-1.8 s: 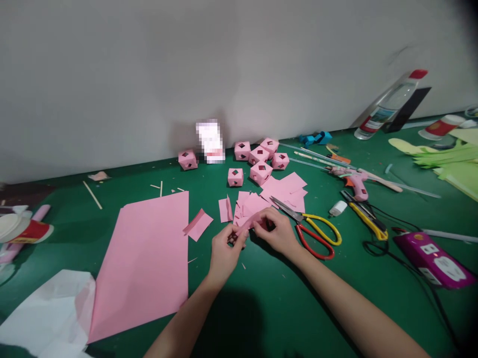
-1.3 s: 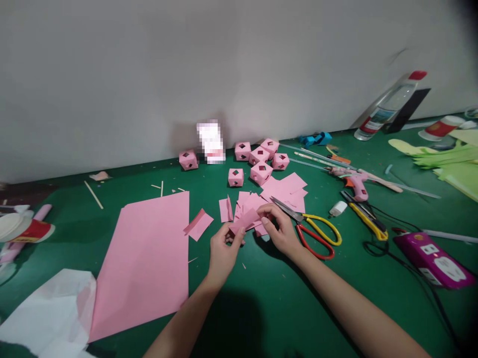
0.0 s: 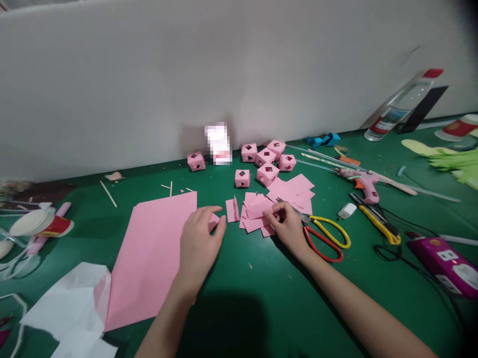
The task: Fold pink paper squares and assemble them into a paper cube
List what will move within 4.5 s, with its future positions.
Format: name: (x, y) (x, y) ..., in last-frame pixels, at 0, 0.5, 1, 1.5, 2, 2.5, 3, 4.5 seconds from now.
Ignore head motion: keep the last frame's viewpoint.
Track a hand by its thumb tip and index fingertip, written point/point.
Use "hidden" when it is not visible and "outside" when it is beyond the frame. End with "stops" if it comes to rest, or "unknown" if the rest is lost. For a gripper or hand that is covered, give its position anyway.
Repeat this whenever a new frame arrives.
pink paper square: (258, 209) (258, 207) (258, 208) (251, 227) (249, 230) (248, 230) (248, 233) (255, 240)
pink paper piece with folded flap: (213, 221) (209, 221) (223, 212) (208, 221) stops
left hand: (222, 218)/(222, 212) (200, 219)/(204, 215) (214, 214)/(215, 214) (245, 229)/(245, 232) (248, 229)/(246, 229) (231, 222)/(237, 221) (243, 227)/(238, 223) (250, 231)/(248, 233)
right hand: (266, 211)/(274, 212) (268, 212)/(273, 205) (267, 216)/(267, 212) (256, 230)/(253, 233) (253, 232)/(248, 227) (257, 229)/(248, 228) (254, 229)/(249, 228) (253, 228)/(258, 239)

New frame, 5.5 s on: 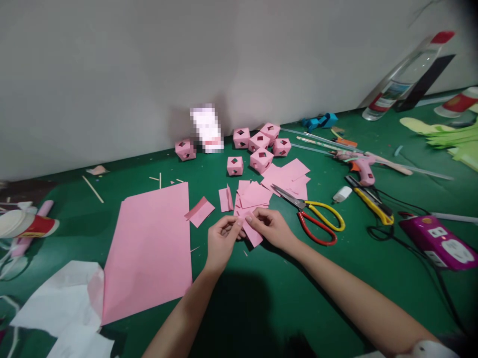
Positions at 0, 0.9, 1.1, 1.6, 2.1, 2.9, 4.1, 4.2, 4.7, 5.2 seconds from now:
pink paper square: (250, 229) (251, 228) (249, 229) (247, 226) (247, 223) (240, 219) (232, 225) (234, 226) (248, 225) (248, 227)
right hand: (245, 218)/(255, 228) (250, 213)/(252, 220) (244, 221)/(250, 224) (243, 223)/(251, 226) (245, 218)/(255, 224) (244, 221)/(248, 228) (243, 226)/(247, 233) (245, 222)/(249, 228) (249, 222)/(248, 222) (257, 217)/(256, 218)

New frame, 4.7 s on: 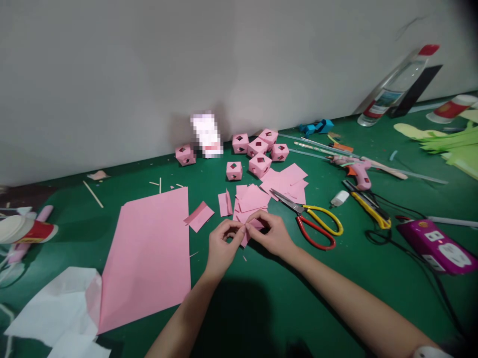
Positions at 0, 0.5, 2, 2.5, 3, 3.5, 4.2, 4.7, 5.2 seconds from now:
pink paper square: (246, 230) (246, 232) (252, 238) (253, 238) (253, 238) (245, 236) (247, 228) (263, 208) (261, 205)
left hand: (246, 228)/(246, 231) (244, 229)/(245, 234) (248, 234)/(247, 238) (248, 234)/(247, 238) (246, 234)/(247, 237) (244, 227)/(243, 232) (241, 231)/(241, 237) (236, 228)/(237, 234) (192, 214)/(189, 203)

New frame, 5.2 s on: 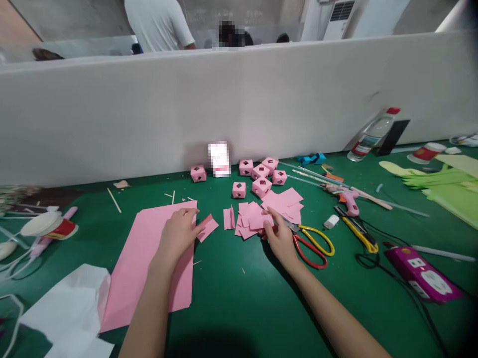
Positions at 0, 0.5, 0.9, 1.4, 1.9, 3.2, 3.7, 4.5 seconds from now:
pink paper square: (261, 221) (261, 220) (260, 219) (260, 219) (260, 219) (248, 235) stops
left hand: (201, 223)/(199, 214) (200, 227)/(199, 224) (197, 224)/(200, 222) (200, 222)/(203, 221) (201, 218)/(201, 225) (241, 233)/(247, 222) (246, 237)/(250, 221) (250, 233)/(245, 227)
right hand: (266, 221)/(267, 207) (267, 225)/(261, 214) (266, 226)/(257, 224) (263, 227)/(255, 227) (263, 228)/(255, 227) (253, 226)/(244, 234) (249, 233)/(245, 247) (258, 237)/(250, 222)

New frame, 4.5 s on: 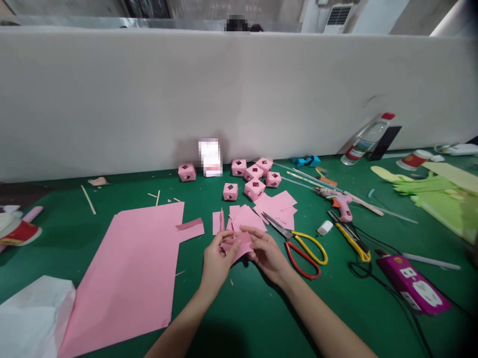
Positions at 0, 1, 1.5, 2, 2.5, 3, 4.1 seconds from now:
pink paper square: (240, 245) (233, 236) (236, 241) (239, 244) (240, 248) (242, 248) (229, 240)
left hand: (240, 241)/(235, 234) (237, 239)/(236, 239) (238, 242)/(235, 246) (239, 244)/(236, 248) (246, 251)/(246, 248) (249, 256)/(249, 246) (227, 238)/(225, 222)
right hand: (249, 245)/(241, 228) (244, 238)/(242, 244) (242, 242)/(240, 243) (246, 236)/(239, 240) (235, 255)/(234, 244) (238, 248)/(240, 242) (243, 252)/(230, 247)

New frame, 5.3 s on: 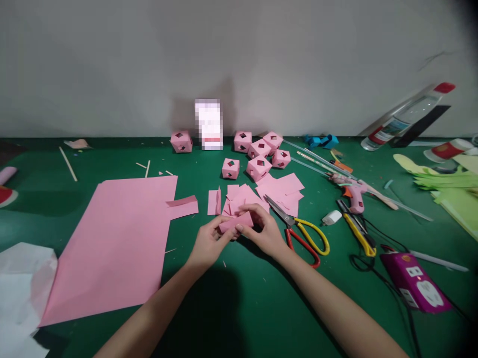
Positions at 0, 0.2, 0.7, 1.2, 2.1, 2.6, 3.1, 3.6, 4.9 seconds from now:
right hand: (238, 226)/(241, 213) (239, 225)/(240, 224) (239, 225)/(241, 226) (241, 225)/(242, 225) (238, 227)/(241, 215) (237, 231)/(236, 230) (238, 227)/(237, 231) (241, 222)/(243, 232) (243, 219)/(244, 223)

